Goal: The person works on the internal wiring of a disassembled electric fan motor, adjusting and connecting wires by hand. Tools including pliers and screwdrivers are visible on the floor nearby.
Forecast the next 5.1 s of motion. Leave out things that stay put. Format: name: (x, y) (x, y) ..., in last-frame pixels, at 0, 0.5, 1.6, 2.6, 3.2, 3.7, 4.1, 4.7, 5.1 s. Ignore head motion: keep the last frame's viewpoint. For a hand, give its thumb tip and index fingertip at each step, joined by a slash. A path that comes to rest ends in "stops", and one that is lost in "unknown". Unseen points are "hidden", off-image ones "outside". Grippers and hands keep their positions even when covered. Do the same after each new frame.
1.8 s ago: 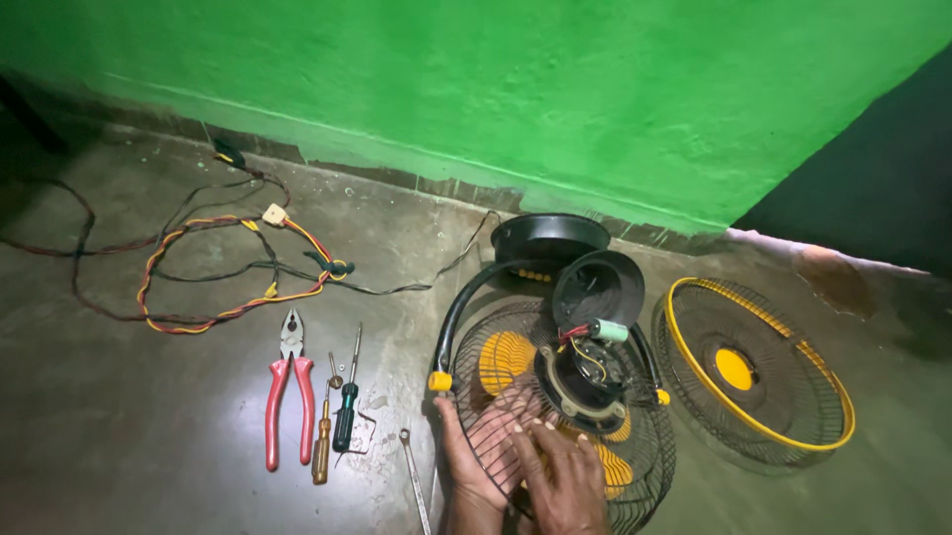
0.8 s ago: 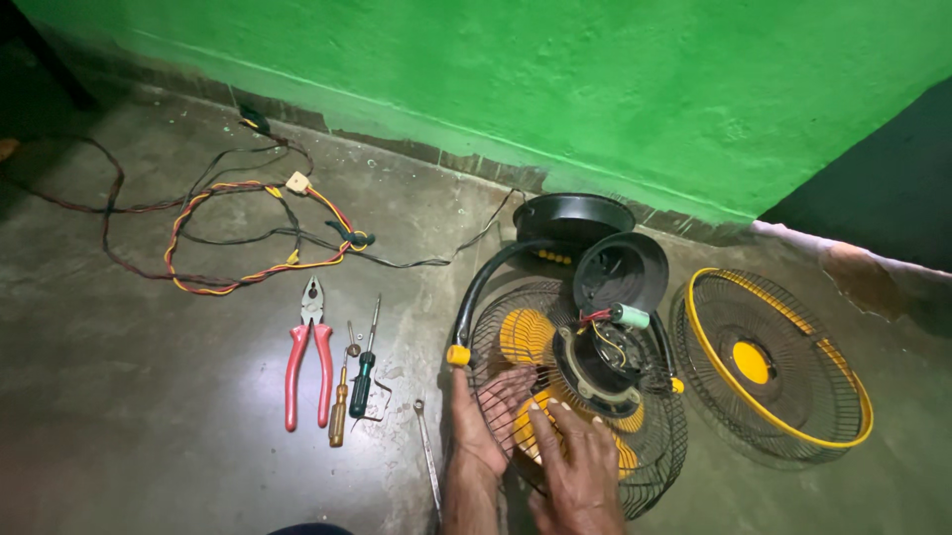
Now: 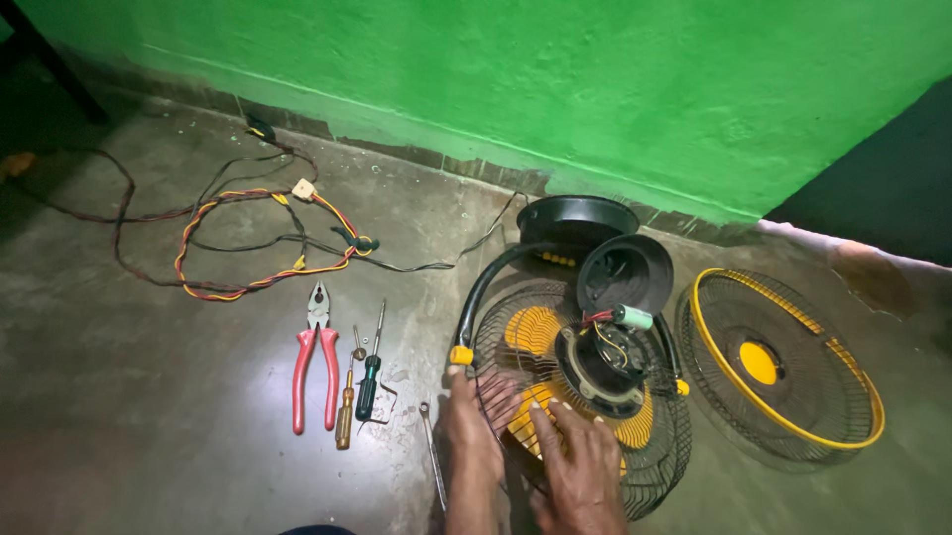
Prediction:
left hand: (450, 369)/(494, 373) (463, 355)/(539, 353) (468, 353)/(536, 358) (466, 359)/(528, 364) (487, 347)/(540, 352) (519, 366)/(543, 365) (525, 364)/(554, 366) (513, 352)/(563, 360) (512, 360)/(557, 365)
right hand: (535, 494)/(536, 402) (548, 486)/(546, 391) (550, 482)/(549, 401) (543, 475)/(547, 402) (549, 489)/(549, 404) (557, 490)/(554, 397) (559, 488)/(556, 396) (546, 477)/(555, 401) (534, 465)/(554, 401)

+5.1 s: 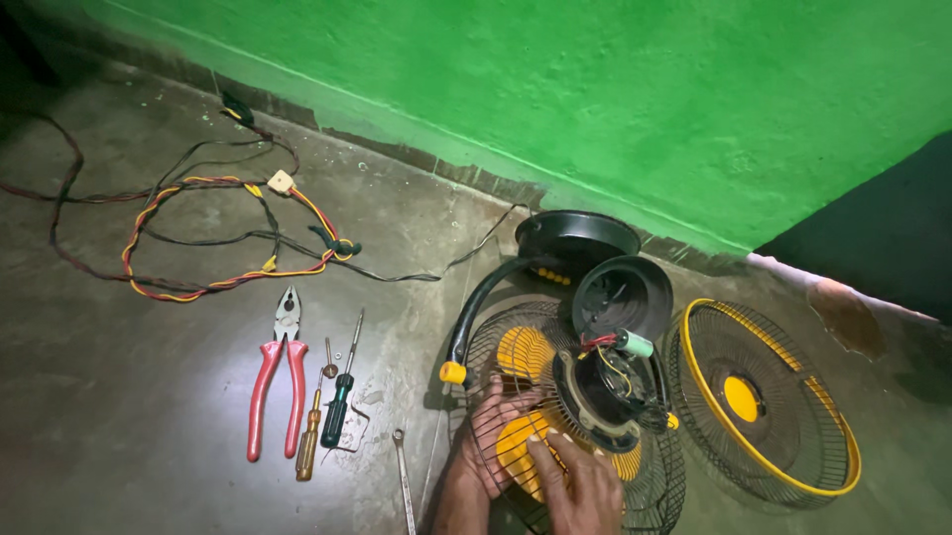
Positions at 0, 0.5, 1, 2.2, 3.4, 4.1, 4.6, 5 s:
left hand: (495, 385)/(542, 394) (511, 397)/(536, 392) (505, 374)/(528, 372) (493, 356)/(533, 367) (484, 348)/(541, 375) (481, 359)/(547, 398) stops
right hand: (516, 511)/(540, 440) (524, 499)/(541, 442) (541, 483)/(541, 447) (535, 487)/(535, 454) (610, 449)/(611, 423) (610, 392)/(606, 375) (613, 393)/(612, 380) (606, 388)/(610, 384)

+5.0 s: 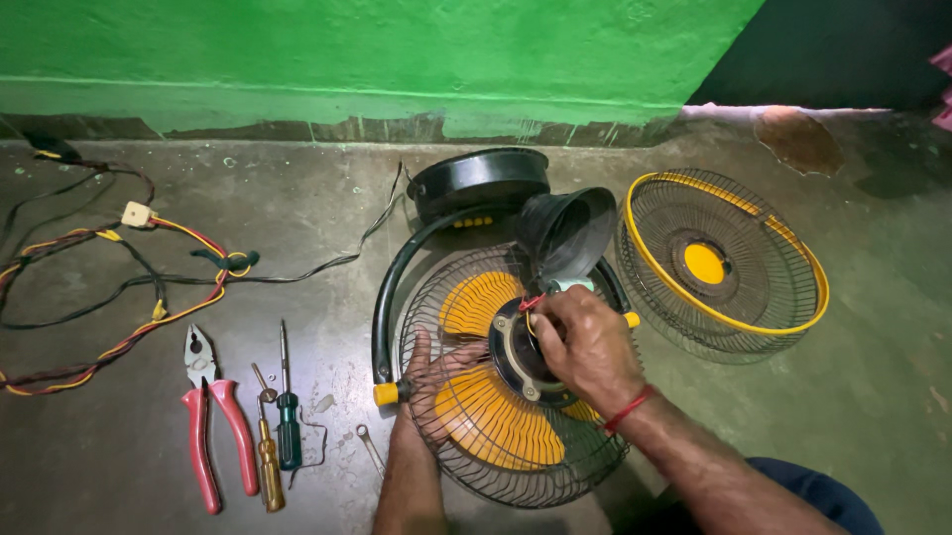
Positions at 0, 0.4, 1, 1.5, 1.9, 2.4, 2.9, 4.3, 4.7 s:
right hand: (539, 320)/(543, 313) (567, 331)/(551, 323) (568, 336)/(549, 316) (567, 335)/(550, 316) (564, 330)/(550, 330) (566, 335)/(549, 322) (565, 334)/(548, 317) (527, 319)/(543, 313) (536, 327)/(543, 317)

